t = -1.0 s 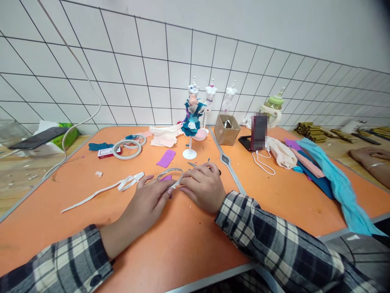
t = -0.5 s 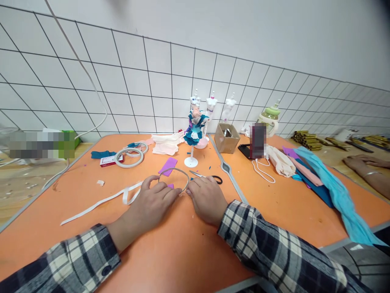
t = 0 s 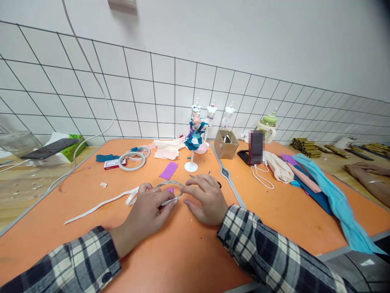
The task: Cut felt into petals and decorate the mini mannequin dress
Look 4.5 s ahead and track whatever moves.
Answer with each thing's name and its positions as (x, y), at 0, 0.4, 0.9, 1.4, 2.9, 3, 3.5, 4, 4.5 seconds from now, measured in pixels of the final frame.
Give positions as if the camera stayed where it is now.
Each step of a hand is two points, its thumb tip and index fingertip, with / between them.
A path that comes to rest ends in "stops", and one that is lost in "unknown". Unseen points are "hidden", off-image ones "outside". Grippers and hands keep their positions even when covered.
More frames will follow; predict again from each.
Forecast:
thin tape roll: (170, 192) (173, 198) (174, 197) (166, 189) (153, 175) (141, 165) (139, 174) hidden hidden
left hand: (175, 201)/(173, 205) (179, 203)/(176, 211) (178, 204)/(182, 207) (171, 198)/(173, 198) (157, 187)/(164, 180) (145, 176)/(150, 166) (147, 178)/(149, 169) (148, 178)/(151, 171) (150, 180)/(150, 175)
right hand: (186, 200)/(182, 192) (186, 200)/(182, 200) (188, 204)/(183, 206) (191, 192)/(189, 195) (208, 177)/(206, 177) (213, 178)/(209, 177) (214, 181)/(212, 183) (216, 182)/(211, 183) (215, 180)/(214, 180)

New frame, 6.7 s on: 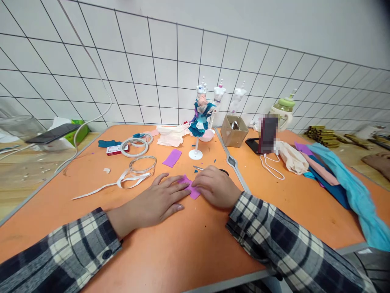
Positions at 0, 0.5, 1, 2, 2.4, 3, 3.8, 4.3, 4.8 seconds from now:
left hand: (183, 206)/(194, 191) (180, 201)/(190, 191) (192, 197)/(192, 198) (191, 197)/(189, 197) (192, 196)/(189, 196) (190, 195)/(188, 195) (189, 196)/(187, 198) (189, 195)/(185, 197) (189, 194)/(186, 194)
right hand: (198, 187)/(192, 188) (198, 195)/(195, 196) (197, 194)/(195, 196) (194, 193)/(195, 195) stops

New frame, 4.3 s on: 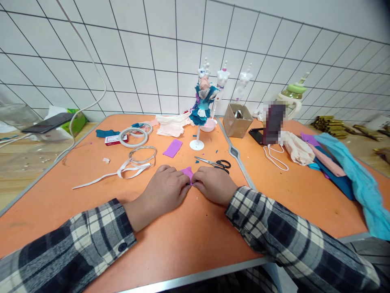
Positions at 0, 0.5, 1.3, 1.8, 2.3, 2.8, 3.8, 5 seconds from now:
purple felt piece: (188, 173) (191, 174) (192, 174) (190, 178) stops
left hand: (189, 185)/(185, 188) (189, 184)/(187, 184) (190, 184)/(188, 185) (189, 184)/(186, 185) (189, 185)/(187, 187) (190, 185)/(186, 186) (190, 184)/(188, 184) (189, 181)/(189, 178)

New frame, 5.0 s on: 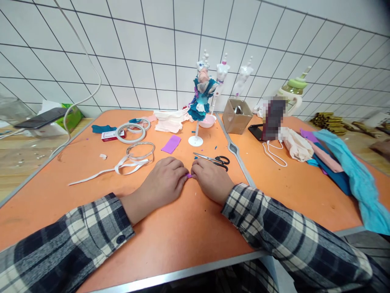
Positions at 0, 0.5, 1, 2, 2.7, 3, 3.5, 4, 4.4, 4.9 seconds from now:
purple felt piece: (190, 176) (189, 175) (182, 167) (186, 163) (188, 162) (189, 163) stops
left hand: (187, 177)/(187, 174) (188, 176)/(188, 179) (179, 166)/(181, 171) (184, 164)/(184, 171) stops
right hand: (194, 173)/(195, 175) (193, 175)/(194, 176) (221, 151)/(226, 157) (188, 169)/(190, 172) (188, 169)/(189, 169) (187, 172)/(188, 172) (190, 165)/(192, 169) (189, 166)/(193, 171) (190, 165)/(194, 170) (204, 156)/(201, 158)

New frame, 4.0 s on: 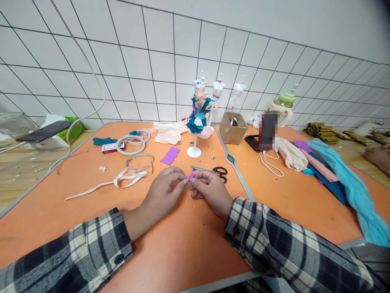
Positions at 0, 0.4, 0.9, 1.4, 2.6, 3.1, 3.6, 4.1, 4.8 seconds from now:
purple felt piece: (191, 176) (191, 175) (190, 176) (190, 185) (189, 177) (195, 204) (194, 201) (187, 175) (191, 179)
left hand: (187, 179)/(188, 184) (187, 179)/(189, 185) (186, 178)/(188, 184) (190, 186)/(192, 192) (186, 179)/(186, 185) (186, 201)/(196, 205) (190, 200)/(193, 204) (184, 177)/(184, 182) (185, 183)/(185, 185)
right hand: (188, 178)/(192, 183) (189, 177)/(193, 182) (203, 168)/(200, 170) (193, 183)/(190, 187) (188, 184)/(191, 183) (190, 199)/(191, 193) (191, 194)/(189, 191) (195, 186)/(185, 184) (188, 181)/(190, 186)

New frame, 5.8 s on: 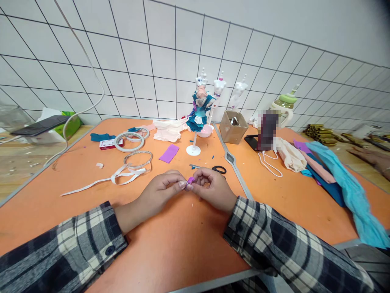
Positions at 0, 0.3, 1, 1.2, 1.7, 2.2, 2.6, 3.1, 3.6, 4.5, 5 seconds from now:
purple felt piece: (190, 181) (186, 192) (188, 186) (189, 182) (190, 180) (190, 185) (183, 185) (185, 178) (179, 170) (172, 162) (177, 166)
black-handled scissors: (211, 169) (211, 169) (211, 169) (211, 169) (211, 169) (211, 169) (211, 169) (207, 170) (210, 173) (211, 180) (193, 189)
left hand: (188, 182)/(187, 192) (186, 188)/(183, 203) (189, 186)/(187, 190) (187, 184)/(185, 187) (186, 181)/(185, 190) (187, 184)/(182, 195) (183, 176)/(185, 181) (184, 177)/(185, 185) (178, 170)/(179, 178) (171, 162)/(173, 169) (177, 169)/(181, 172)
right hand: (184, 189)/(192, 184) (186, 192)/(189, 189) (187, 187)/(188, 180) (195, 176)/(196, 177) (188, 186)/(189, 167) (190, 194)/(186, 169) (192, 183)/(189, 184) (202, 174)/(198, 168) (217, 177)/(217, 174) (213, 186)/(209, 183) (188, 214)/(192, 189)

